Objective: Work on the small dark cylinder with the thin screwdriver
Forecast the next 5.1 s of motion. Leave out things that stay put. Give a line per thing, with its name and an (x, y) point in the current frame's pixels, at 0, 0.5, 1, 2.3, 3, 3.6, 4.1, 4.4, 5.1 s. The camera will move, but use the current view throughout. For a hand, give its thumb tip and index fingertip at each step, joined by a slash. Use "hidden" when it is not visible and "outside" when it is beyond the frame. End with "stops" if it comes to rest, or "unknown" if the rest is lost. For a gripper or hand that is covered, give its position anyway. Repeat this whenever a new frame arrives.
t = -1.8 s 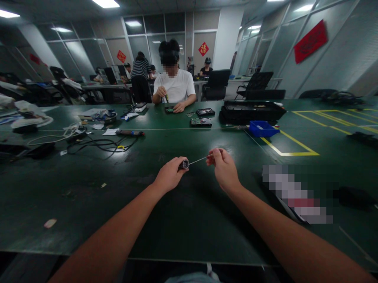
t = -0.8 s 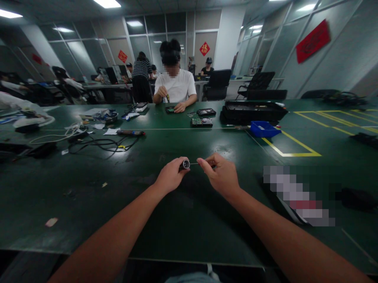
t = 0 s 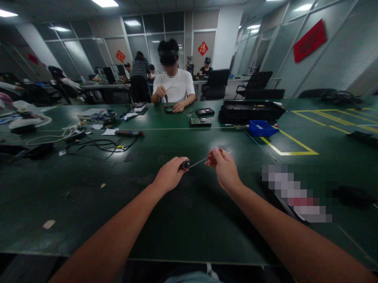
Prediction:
thin red-handled screwdriver: (207, 158) (204, 160) (215, 154) (199, 166) (201, 161) (211, 161) (203, 163) (203, 163) (207, 161)
right hand: (213, 148)/(209, 153) (207, 154)/(204, 157) (208, 152)/(208, 157) (192, 165)/(188, 164) (196, 163)/(195, 158) (204, 160)/(198, 157) (203, 159)/(200, 159) (202, 157)/(201, 161) (205, 152)/(203, 160)

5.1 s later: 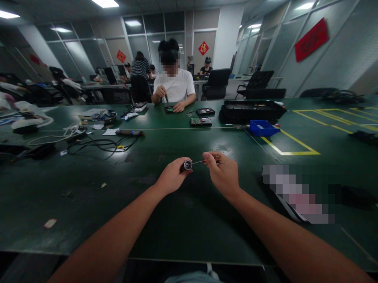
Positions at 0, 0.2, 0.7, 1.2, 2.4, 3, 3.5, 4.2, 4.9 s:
right hand: (205, 152)/(202, 159) (200, 156)/(206, 169) (199, 162)/(200, 154) (199, 159)/(198, 157) (211, 149)/(208, 152) (200, 155)/(206, 162) (197, 163)/(195, 162) (213, 147)/(209, 153) (200, 157)/(205, 163)

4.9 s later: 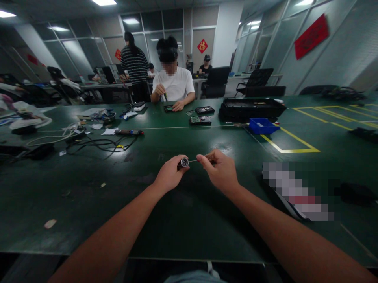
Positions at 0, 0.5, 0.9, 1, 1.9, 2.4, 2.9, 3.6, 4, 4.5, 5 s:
thin red-handled screwdriver: (204, 160) (201, 155) (206, 155) (203, 155) (202, 161) (199, 161) (200, 158) (203, 156) (202, 159) (202, 160) (212, 155)
right hand: (199, 156)/(204, 162) (205, 151)/(202, 152) (212, 145)/(208, 150) (209, 148)/(205, 151) (197, 159)/(201, 162) (200, 158)/(197, 162) (202, 155)/(202, 153) (208, 149)/(206, 152) (204, 154)/(202, 156) stops

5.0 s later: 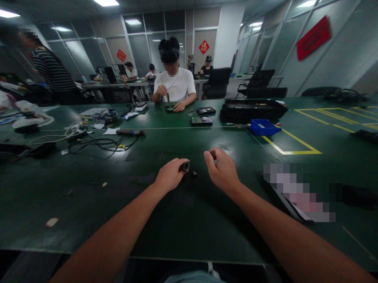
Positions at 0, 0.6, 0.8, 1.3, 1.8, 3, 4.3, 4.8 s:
thin red-handled screwdriver: (213, 156) (201, 171) (201, 170) (200, 167) (202, 165) (210, 161) (205, 160) (206, 160)
tiny black connector insert: (194, 174) (193, 174) (194, 173) (190, 167) (191, 166) hidden hidden hidden
right hand: (206, 152)/(206, 158) (194, 173)/(196, 175) (194, 172)/(193, 173) (193, 168)/(189, 165) (193, 166)/(194, 163) (201, 157)/(200, 160) (200, 157)/(209, 164) (200, 157)/(210, 165)

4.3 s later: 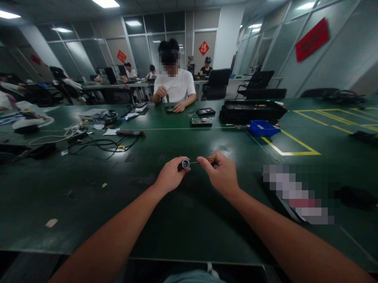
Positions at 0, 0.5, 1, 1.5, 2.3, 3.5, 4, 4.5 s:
right hand: (200, 158)/(209, 165) (200, 158)/(209, 166) (199, 158)/(208, 166) (201, 158)/(203, 160) (214, 147)/(209, 154) (203, 158)/(201, 159) (214, 148)/(210, 152) (202, 154)/(205, 161)

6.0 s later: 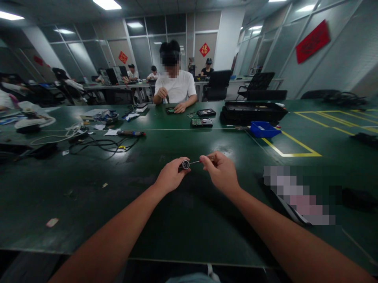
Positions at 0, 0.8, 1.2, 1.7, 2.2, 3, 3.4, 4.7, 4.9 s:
thin red-handled screwdriver: (205, 160) (201, 158) (208, 158) (205, 158) (203, 160) (207, 158) (204, 161) (198, 172) (201, 168)
tiny black connector insert: hidden hidden hidden hidden hidden hidden hidden (191, 176) (193, 167)
right hand: (201, 156)/(205, 162) (205, 155)/(203, 155) (215, 148)/(210, 154) (210, 151)/(206, 154) (206, 156)/(202, 158) (212, 151)/(209, 154) (204, 156)/(203, 157) (193, 174)/(192, 176) (194, 168)/(192, 167)

